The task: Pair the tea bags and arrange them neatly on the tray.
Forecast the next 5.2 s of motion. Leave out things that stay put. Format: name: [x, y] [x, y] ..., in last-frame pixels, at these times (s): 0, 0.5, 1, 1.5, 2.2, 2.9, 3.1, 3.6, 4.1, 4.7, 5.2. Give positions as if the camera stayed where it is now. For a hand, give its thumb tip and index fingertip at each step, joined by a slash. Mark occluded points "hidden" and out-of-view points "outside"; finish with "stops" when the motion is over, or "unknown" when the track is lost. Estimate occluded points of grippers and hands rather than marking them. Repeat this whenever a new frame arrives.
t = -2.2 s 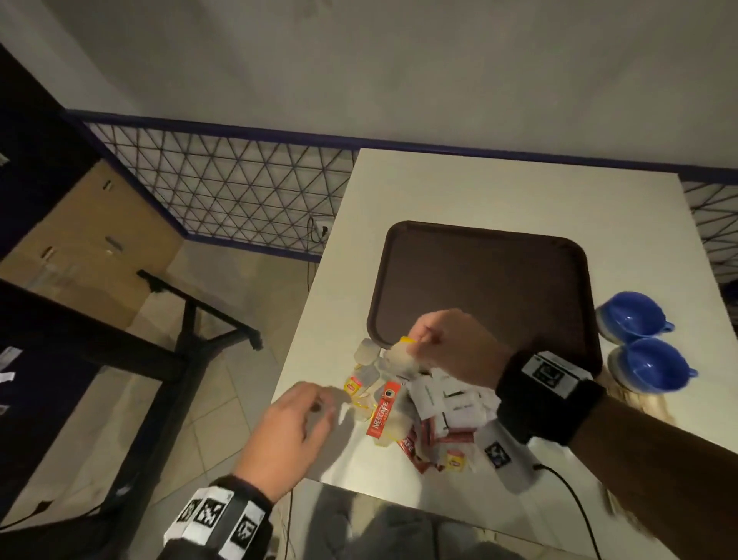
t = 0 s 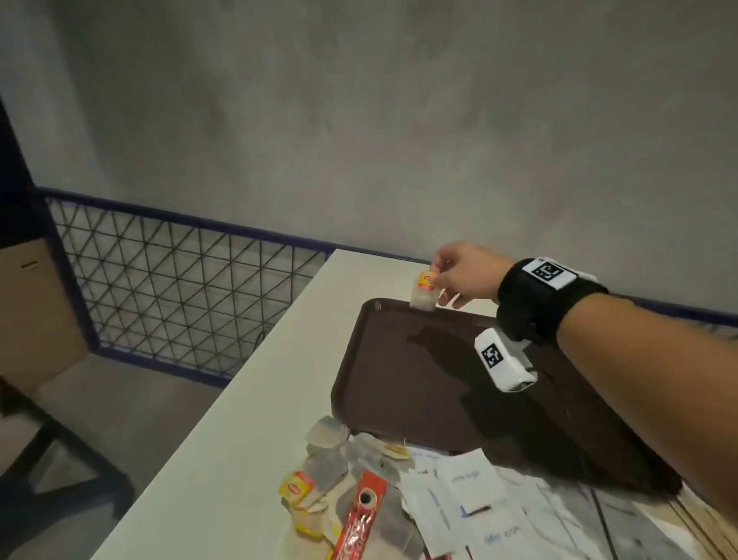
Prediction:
tea bag with yellow tag: outside outside outside outside outside outside outside [451, 535] [436, 556] hidden hidden

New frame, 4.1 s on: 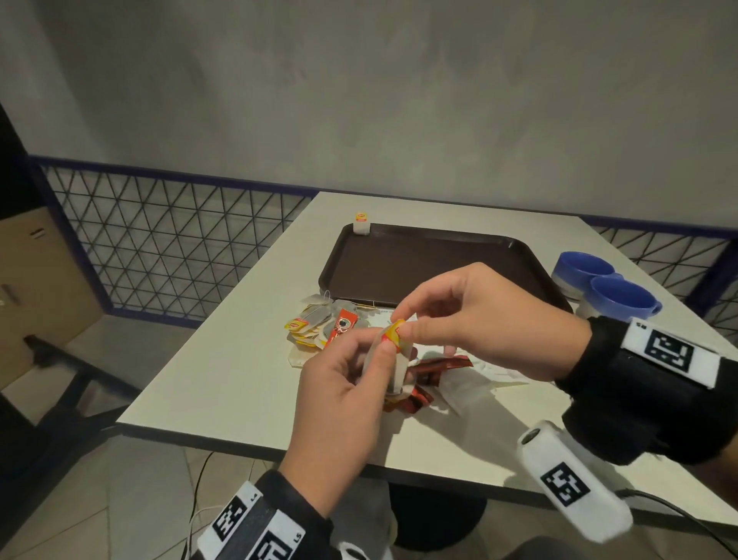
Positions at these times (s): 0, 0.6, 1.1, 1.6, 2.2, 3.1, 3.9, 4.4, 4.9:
tea bag with yellow tag: [394, 360] hidden hidden hidden [362, 228] stops
tea bag with yellow tag: [311, 316] [311, 316] [311, 316] [311, 316] [350, 332] [424, 361] [426, 370] [404, 377] [456, 417]
tea bag with yellow tag: [317, 303] [317, 303] [317, 303] [317, 303] [316, 296] [446, 386] [490, 429] [511, 408] [507, 405]

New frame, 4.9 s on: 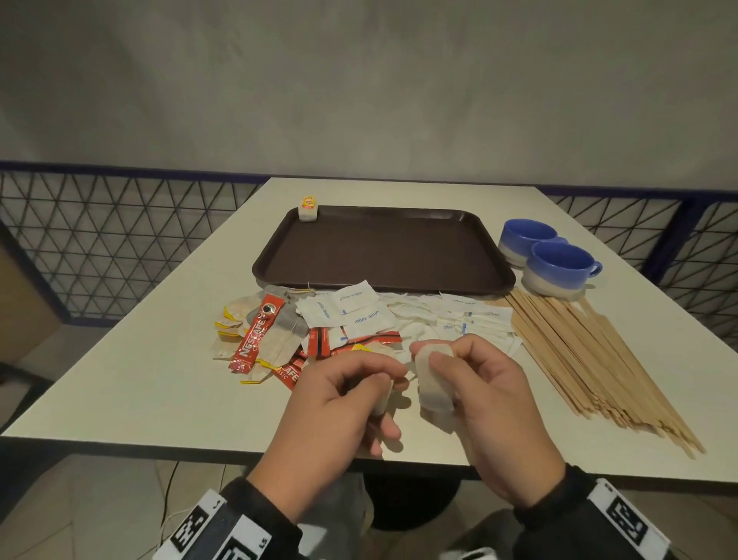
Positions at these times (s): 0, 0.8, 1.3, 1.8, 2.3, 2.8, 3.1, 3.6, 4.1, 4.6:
tea bag with yellow tag: [382, 395] [363, 385] [352, 380] [340, 375] [320, 367] [320, 369] [341, 404] [353, 431] hidden hidden
tea bag with yellow tag: [435, 378] [401, 396] [371, 352] [361, 348] [338, 334] [339, 336] [371, 385] [395, 423] [377, 433] [389, 394]
left hand: [384, 375]/[409, 375] [408, 354]/[413, 381] [361, 332]/[380, 354] [339, 332]/[363, 344] [295, 318]/[326, 313] [302, 320]/[331, 314] [346, 347]/[371, 364] [378, 388]/[376, 423] [384, 373]/[386, 403] [385, 396]/[393, 373]
right hand: [432, 357]/[435, 376] [409, 378]/[414, 373] [431, 367]/[437, 349] [434, 365]/[422, 346] [431, 369]/[417, 352] [422, 387]/[413, 381] [405, 375]/[393, 354] [399, 368]/[383, 350] [386, 410]/[379, 381] [409, 378]/[400, 366]

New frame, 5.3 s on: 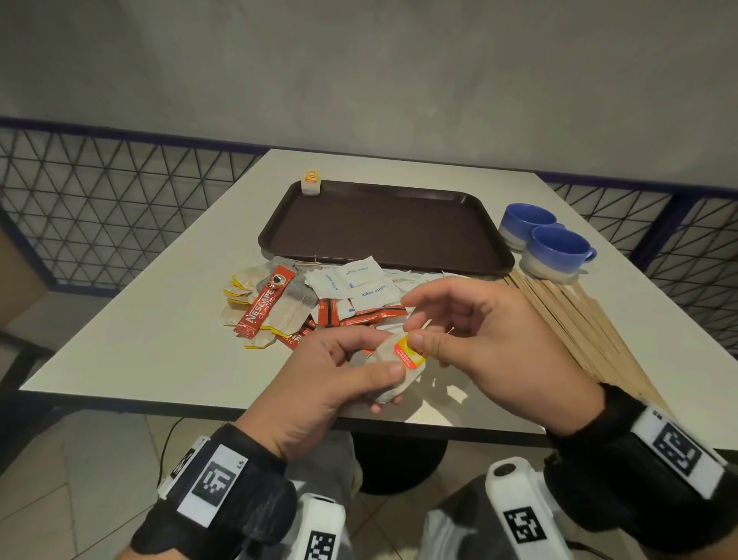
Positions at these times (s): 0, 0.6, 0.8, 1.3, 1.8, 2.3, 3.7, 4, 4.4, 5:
tea bag with yellow tag: hidden hidden hidden hidden hidden [367, 362] [386, 373] [387, 367] [385, 355] [376, 344]
tea bag with yellow tag: [395, 366] [397, 356] [404, 360] [411, 372] [413, 386] [410, 373] [417, 313] [417, 312] [428, 317] [406, 364]
left hand: [401, 368]/[410, 352] [394, 340]/[387, 336] [400, 360]/[391, 349] [407, 369]/[405, 368] [410, 371]/[409, 371] [412, 380]/[399, 355] [385, 365]/[401, 310] [371, 345]/[392, 310] [385, 337]/[391, 315] [376, 332]/[389, 334]
right hand: [410, 341]/[403, 308] [410, 350]/[413, 341] [413, 353]/[417, 345] [411, 360]/[414, 351] [410, 356]/[422, 351] [413, 350]/[420, 339] [386, 320]/[391, 335] [378, 329]/[387, 332] [390, 319]/[395, 328] [406, 340]/[389, 295]

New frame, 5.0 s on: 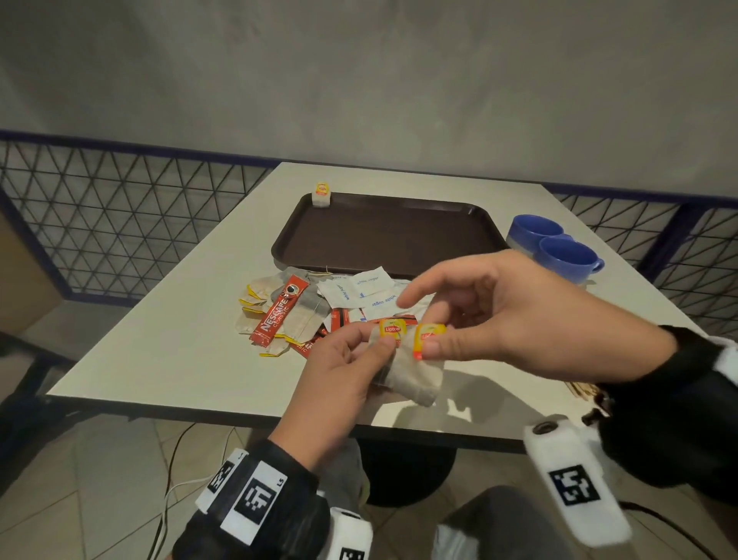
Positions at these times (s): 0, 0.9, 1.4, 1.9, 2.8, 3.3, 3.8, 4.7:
tea bag with yellow tag: [387, 352] [383, 366] [339, 249] hidden hidden hidden hidden hidden
tea bag with yellow tag: [419, 372] [391, 371] [345, 250] hidden hidden hidden [317, 194] [317, 194]
left hand: [387, 340]/[400, 343] [378, 342]/[410, 346] [236, 299]/[252, 304] unknown
right hand: [419, 348]/[402, 305] [379, 343]/[383, 337] [345, 234]/[356, 231] unknown

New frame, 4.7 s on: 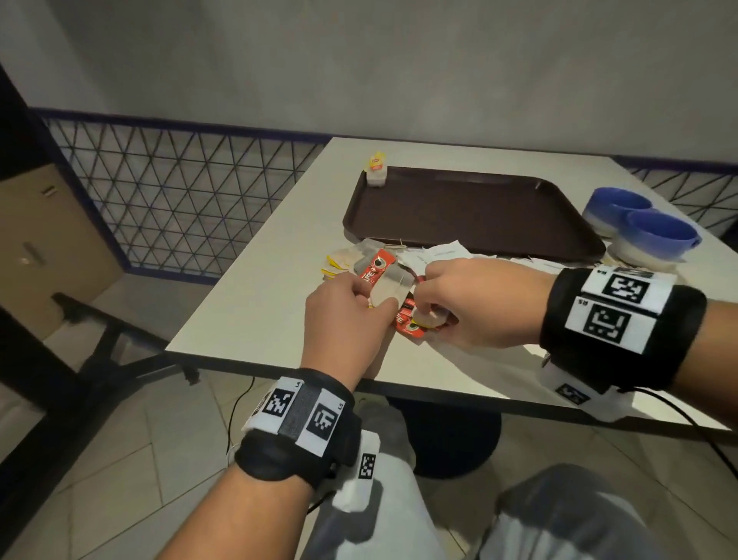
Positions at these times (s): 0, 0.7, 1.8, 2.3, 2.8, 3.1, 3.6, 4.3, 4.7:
tea bag with yellow tag: [428, 315] [405, 264] [401, 286] [426, 200] [423, 178] [409, 176] [387, 169] [381, 172] [380, 176]
tea bag with yellow tag: [386, 294] [396, 303] [391, 284] [419, 199] [419, 174] [405, 172] [381, 167] [376, 170] [375, 174]
left hand: [391, 295]/[375, 291] [389, 293]/[379, 272] [385, 255]/[382, 242] [423, 172]/[420, 172] [428, 142]/[424, 150] [396, 154]/[407, 154] [376, 148]/[381, 148] [369, 153]/[375, 150] [369, 152]/[371, 153]
right hand: [427, 329]/[429, 319] [421, 237]/[415, 245] [402, 259]/[404, 267] [430, 169]/[423, 170] [430, 156]/[431, 158] [412, 152]/[411, 154] [378, 144]/[369, 144] [388, 150]/[384, 153] [384, 159]/[388, 161]

